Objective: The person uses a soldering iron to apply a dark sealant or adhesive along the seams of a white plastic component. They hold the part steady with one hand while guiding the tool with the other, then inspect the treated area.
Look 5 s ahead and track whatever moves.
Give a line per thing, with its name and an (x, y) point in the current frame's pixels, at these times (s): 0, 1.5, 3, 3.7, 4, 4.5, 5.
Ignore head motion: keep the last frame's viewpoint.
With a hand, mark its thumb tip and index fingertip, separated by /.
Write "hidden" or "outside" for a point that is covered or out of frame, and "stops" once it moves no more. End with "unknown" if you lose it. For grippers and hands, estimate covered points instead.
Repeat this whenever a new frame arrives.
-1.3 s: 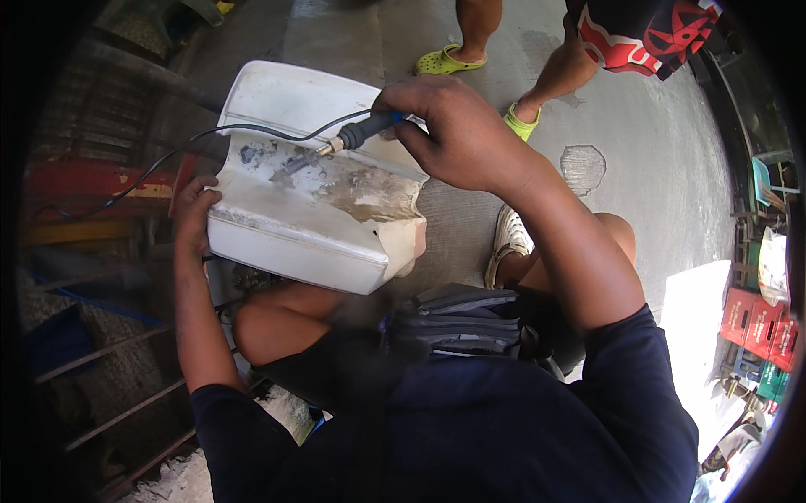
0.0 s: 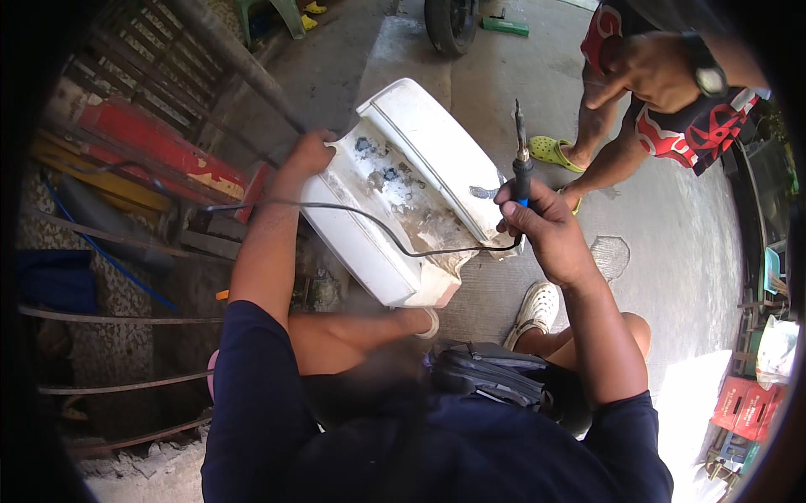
blue and black soldering iron: (521, 170) (513, 193) (466, 158) (574, 58) (429, 175) (306, 122) (248, 128)
left hand: (333, 148)/(331, 137) (331, 140)/(331, 129) (370, 446)/(330, 424) (330, 363)/(322, 340) (374, 292)/(359, 243) (320, 181)/(317, 160) (270, 182)/(273, 169)
right hand: (504, 206)/(497, 202) (496, 229)/(489, 228) (493, 150)/(492, 149) (597, 99)/(543, 97) (428, 198)/(415, 218) (422, 148)/(411, 149) (450, 208)/(449, 206)

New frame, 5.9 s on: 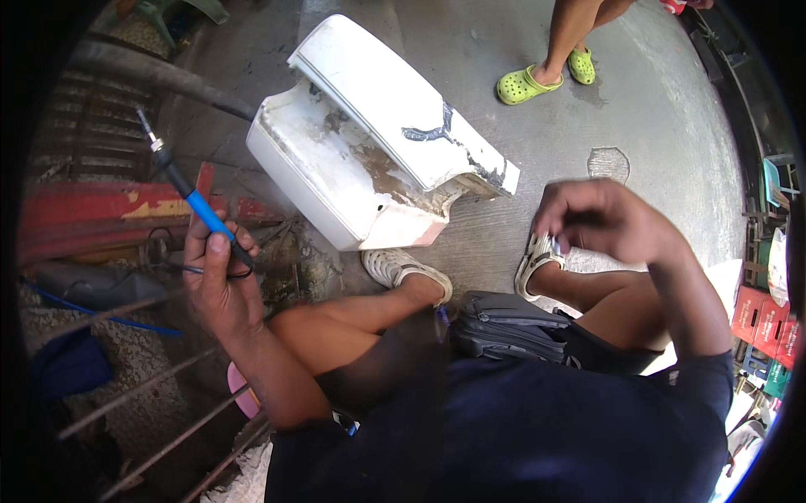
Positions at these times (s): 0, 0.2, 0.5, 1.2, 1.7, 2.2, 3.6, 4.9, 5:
blue and black soldering iron: (180, 182) (185, 221) (202, 253) (332, 253) (388, 238) (355, 287) (399, 245) (395, 238) (395, 238)
small white plastic scrap: hidden hidden hidden (396, 273) (370, 304) (351, 327) hidden hidden hidden
left hand: (215, 237)/(214, 211) (219, 274)/(219, 250) (238, 306)/(237, 284) (357, 324)/(356, 301) (387, 300)/(380, 286) (355, 340)/(345, 321) (365, 195)/(362, 192) (379, 195)/(374, 194) (381, 194)/(375, 192)
right hand: (567, 245)/(542, 237) outside outside (402, 269)/(398, 272) (393, 299)/(385, 293) (388, 321)/(386, 317) (396, 270)/(394, 279) (391, 266)/(387, 278) (392, 264)/(387, 276)

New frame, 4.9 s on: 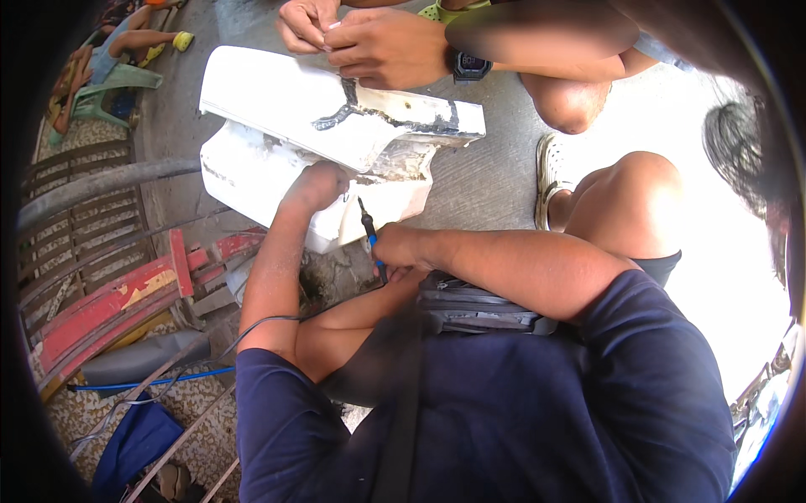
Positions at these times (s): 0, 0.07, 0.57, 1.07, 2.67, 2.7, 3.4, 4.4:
small white plastic scrap: hidden hidden (317, 278) hidden (308, 297) (306, 284) hidden hidden
left hand: (344, 187)/(340, 187) (345, 186)/(340, 186) (312, 273)/(308, 270) (375, 415)/(380, 390) (311, 311)/(308, 307) (311, 294)/(308, 289) (330, 185)/(328, 179) (327, 181)/(324, 184)
right hand: (373, 255)/(373, 267) (373, 252)/(373, 265) (371, 259)/(377, 262) (375, 266)/(382, 269) (387, 255)/(390, 261) (385, 256)/(389, 262) (372, 253)/(378, 262) (363, 259)/(368, 268)

